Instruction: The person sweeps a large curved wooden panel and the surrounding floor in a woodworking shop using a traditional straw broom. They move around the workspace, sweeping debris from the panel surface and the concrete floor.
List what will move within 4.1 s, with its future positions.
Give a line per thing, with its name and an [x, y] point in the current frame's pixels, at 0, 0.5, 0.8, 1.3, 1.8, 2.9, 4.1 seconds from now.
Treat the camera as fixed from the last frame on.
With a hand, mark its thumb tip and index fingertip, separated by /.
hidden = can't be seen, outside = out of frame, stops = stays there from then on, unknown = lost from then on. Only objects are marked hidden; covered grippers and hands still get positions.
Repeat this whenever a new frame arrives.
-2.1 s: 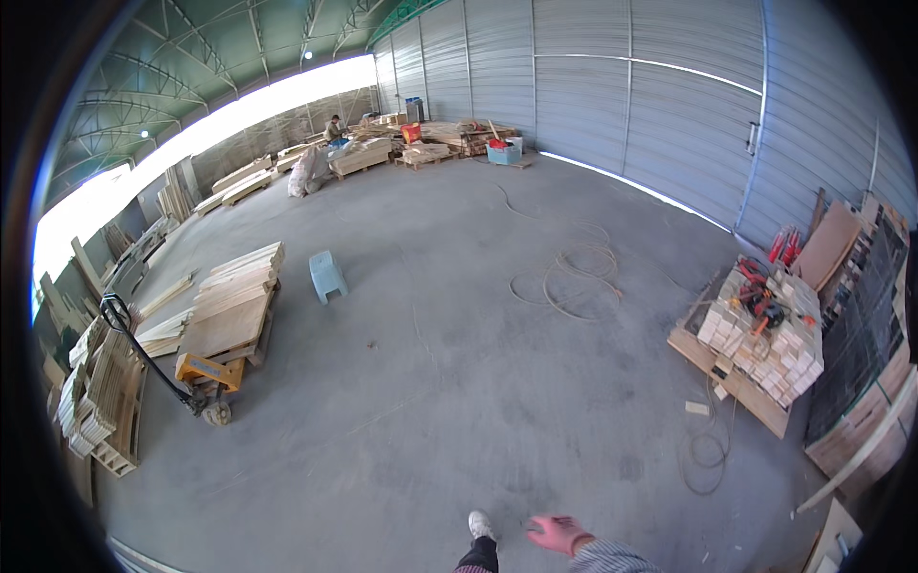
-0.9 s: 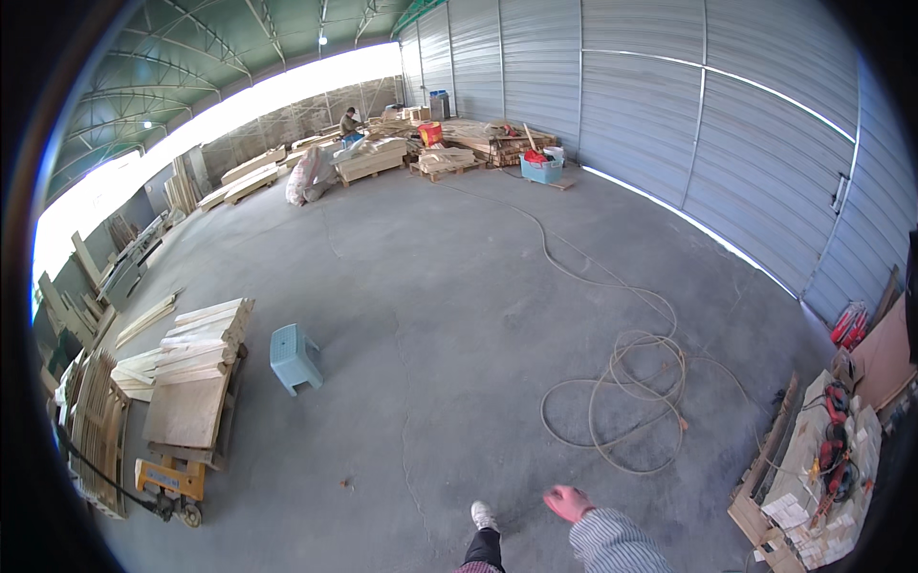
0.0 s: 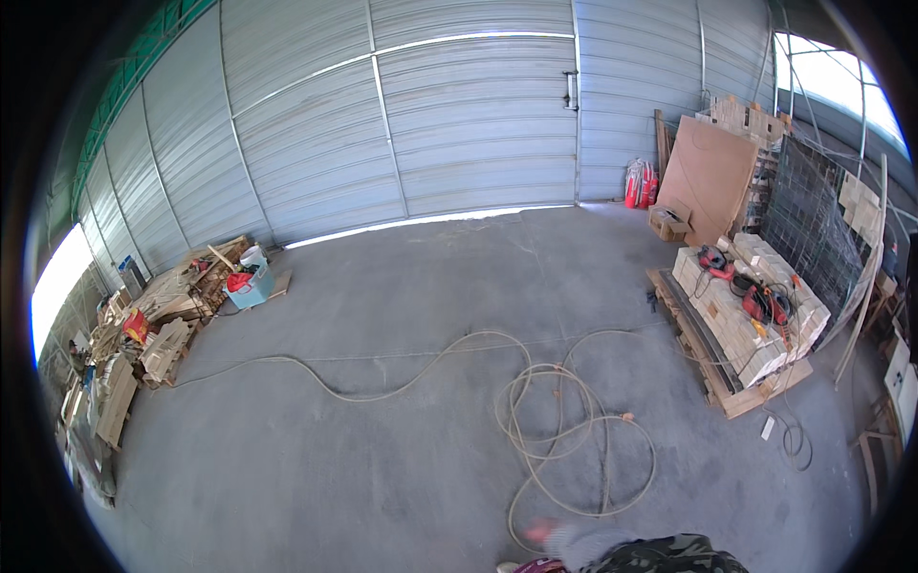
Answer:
left hand: outside [307, 541]/[308, 543] [251, 485]/[253, 487] [251, 469]/[258, 475] [192, 421]/[195, 424] [172, 343]/[174, 346] [177, 297]/[178, 300]
right hand: [516, 534]/[520, 527] [387, 451]/[400, 450] [442, 434]/[459, 438] [271, 338]/[277, 339] [253, 343]/[259, 345] [221, 300]/[225, 302] [214, 266]/[216, 268]

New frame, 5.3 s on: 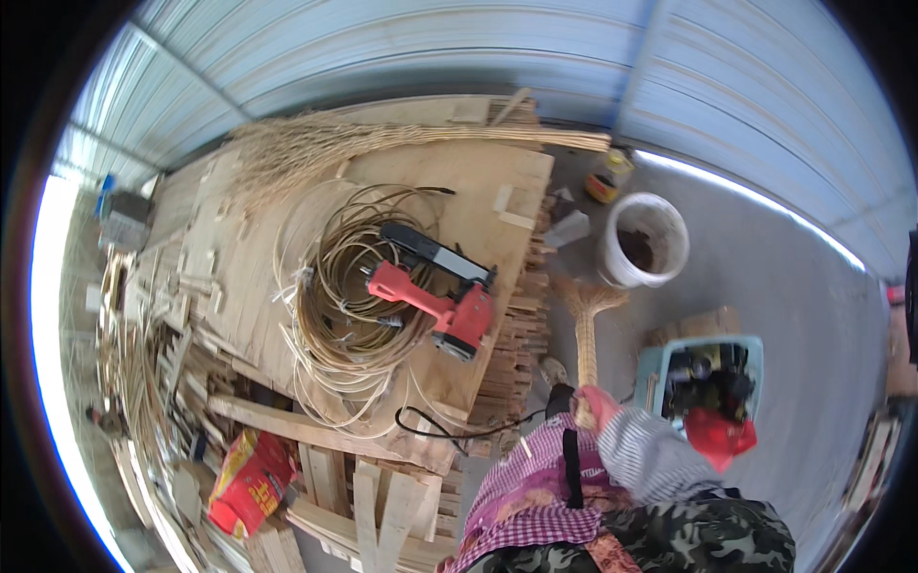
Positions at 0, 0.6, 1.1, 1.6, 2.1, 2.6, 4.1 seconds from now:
straw broom: [585, 337] [626, 400] outside [756, 560] outside hidden hidden
left hand: [455, 539]/[457, 539] [464, 481]/[466, 475] outside [790, 567]/outside outside [778, 539]/[775, 539] outside
right hand: [579, 389]/[576, 395] outside outside outside outside unknown

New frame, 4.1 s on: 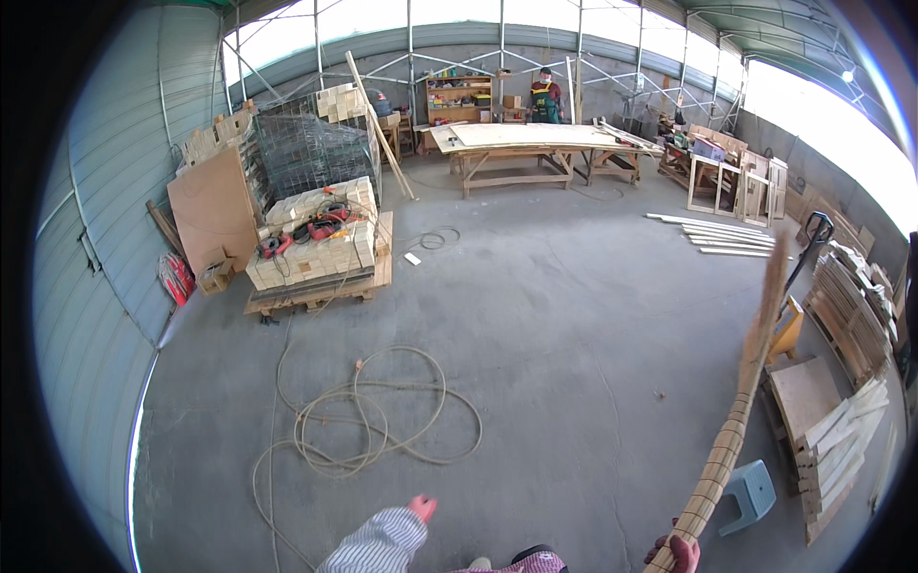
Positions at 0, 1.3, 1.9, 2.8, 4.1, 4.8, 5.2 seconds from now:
straw broom: [737, 415] [672, 176] [659, 160] [659, 141] [625, 135] [616, 125] [596, 135]
left hand: [435, 502]/[431, 504] [555, 231]/[554, 236] [560, 251]/[558, 258] [576, 199]/[578, 200] [599, 176]/[600, 180] [601, 165]/[600, 169] [598, 173]/[599, 178]
right hand: [676, 535]/[676, 521] [660, 201]/[661, 205] [655, 171]/[656, 177] [654, 149]/[656, 153] [626, 140]/[627, 140] [620, 130]/[620, 130] [611, 139]/[608, 140]

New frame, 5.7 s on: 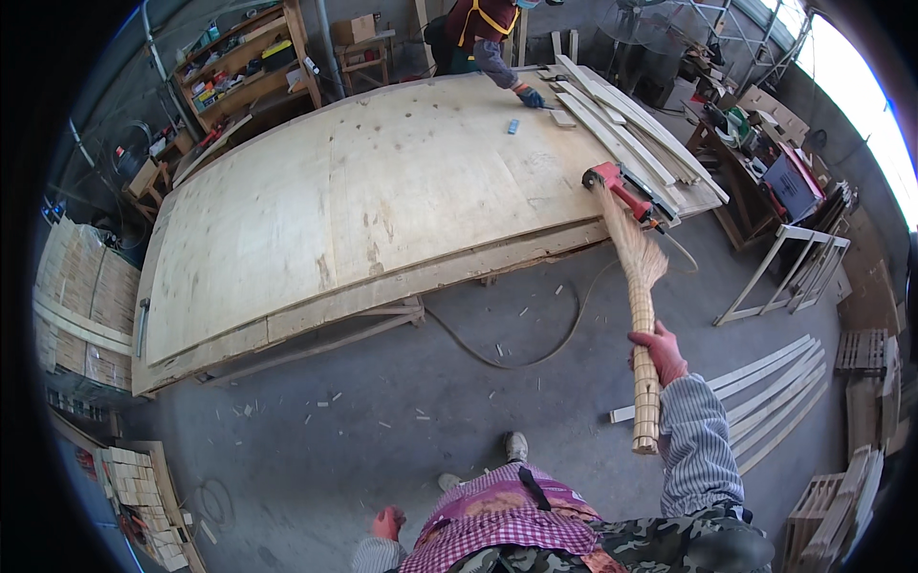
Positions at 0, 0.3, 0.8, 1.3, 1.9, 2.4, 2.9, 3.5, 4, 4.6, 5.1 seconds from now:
straw broom: [641, 304] [511, 413] [564, 291] [346, 372] [232, 413] [201, 365] [165, 335] [170, 350] [360, 144] [355, 151] [228, 217]
left hand: [389, 507]/[393, 511] [394, 514]/[404, 517] [402, 526]/[407, 525] [382, 530]/[391, 529] [404, 569]/[408, 564] [361, 547]/[369, 544] [278, 492]/[289, 492] [240, 471]/[248, 474] [235, 415]/[242, 420] [233, 384]/[239, 390] [235, 386]/[239, 388]
right hand: [627, 344]/[634, 332] [574, 489]/[575, 446] [567, 358]/[575, 322] [433, 468]/[434, 410] [297, 463]/[283, 414] [252, 406]/[254, 369] [199, 349]/[206, 327] [190, 379]/[198, 353] [338, 193]/[353, 194] [323, 210]/[343, 201] [238, 275]/[257, 264]

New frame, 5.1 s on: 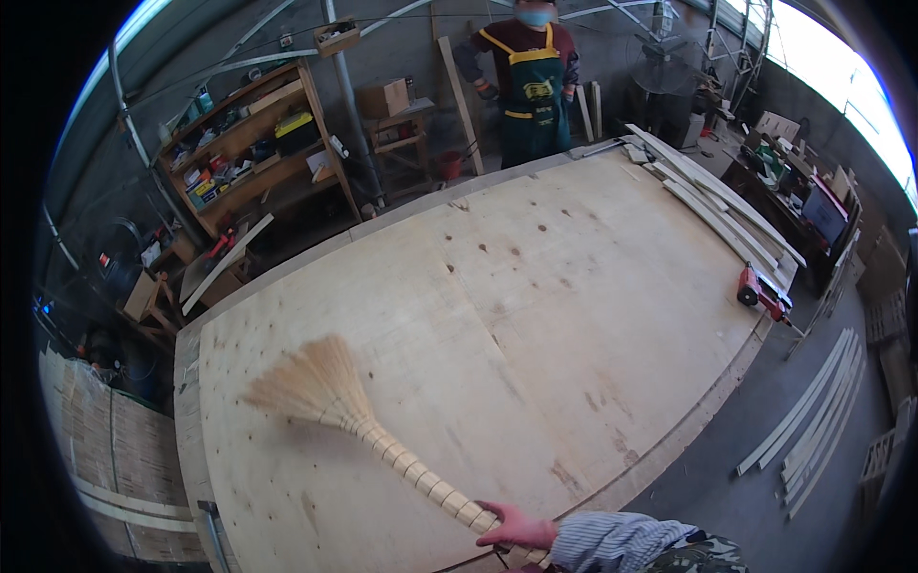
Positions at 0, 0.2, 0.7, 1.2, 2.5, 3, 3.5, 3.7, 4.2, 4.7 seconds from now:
straw broom: [379, 438] [472, 294] [668, 263] [597, 212] [562, 158] [511, 193] [334, 251] [273, 297] [276, 265] [195, 334]
left hand: outside [419, 564]/[415, 560] [415, 551]/[397, 547] [456, 457]/[415, 434] [468, 453]/[417, 433] [471, 454]/[420, 435] [460, 452]/[423, 431] [420, 485]/[387, 466] [300, 556]/[267, 551] [308, 552]/[274, 547]
right hand: [477, 536]/[475, 500] [521, 426]/[529, 400] [624, 294]/[634, 293] [576, 249]/[584, 246] [591, 245]/[597, 216] [557, 236]/[552, 221] [405, 290]/[404, 268] [341, 338]/[337, 315] [340, 339]/[348, 298] [233, 369]/[236, 344]

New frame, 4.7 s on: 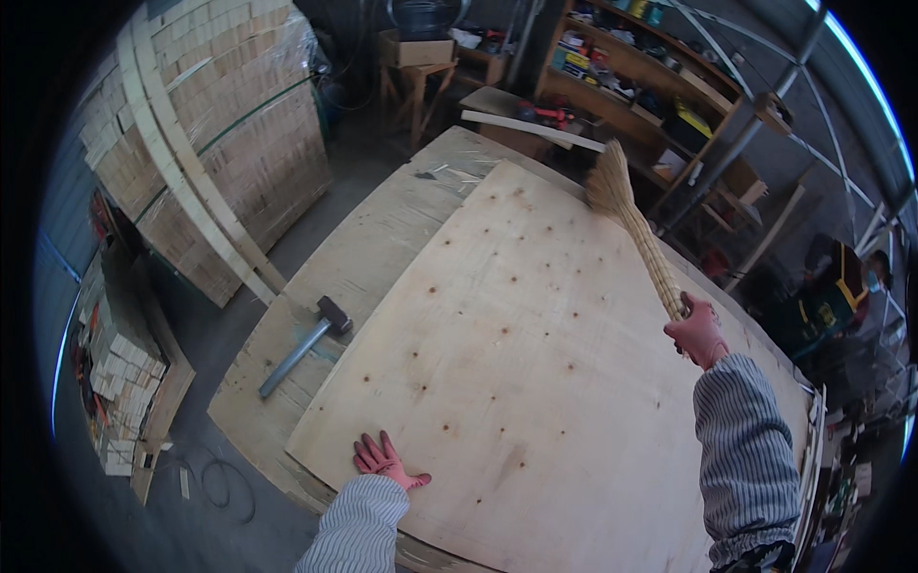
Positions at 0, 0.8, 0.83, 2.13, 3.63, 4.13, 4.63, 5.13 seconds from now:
straw broom: [638, 229] [494, 250] [487, 263] [512, 221] [444, 210] [428, 218] [440, 258] [325, 433]
hammer with blue-grey handle: [306, 344] [306, 344] [306, 344] [307, 344] [382, 433] [383, 434] [384, 430] [384, 438]
left hand: [429, 479]/[377, 433] [434, 480]/[381, 434] [433, 480]/[381, 434] [299, 385]/[279, 364] [391, 479]/[374, 477] [394, 478]/[379, 475] stops
right hand: [673, 329]/[678, 304] [521, 383]/[541, 341] [518, 405]/[536, 364] [515, 315]/[537, 288] [478, 322]/[479, 302] [464, 309]/[448, 303] [457, 380]/[466, 356] outside/[556, 562]

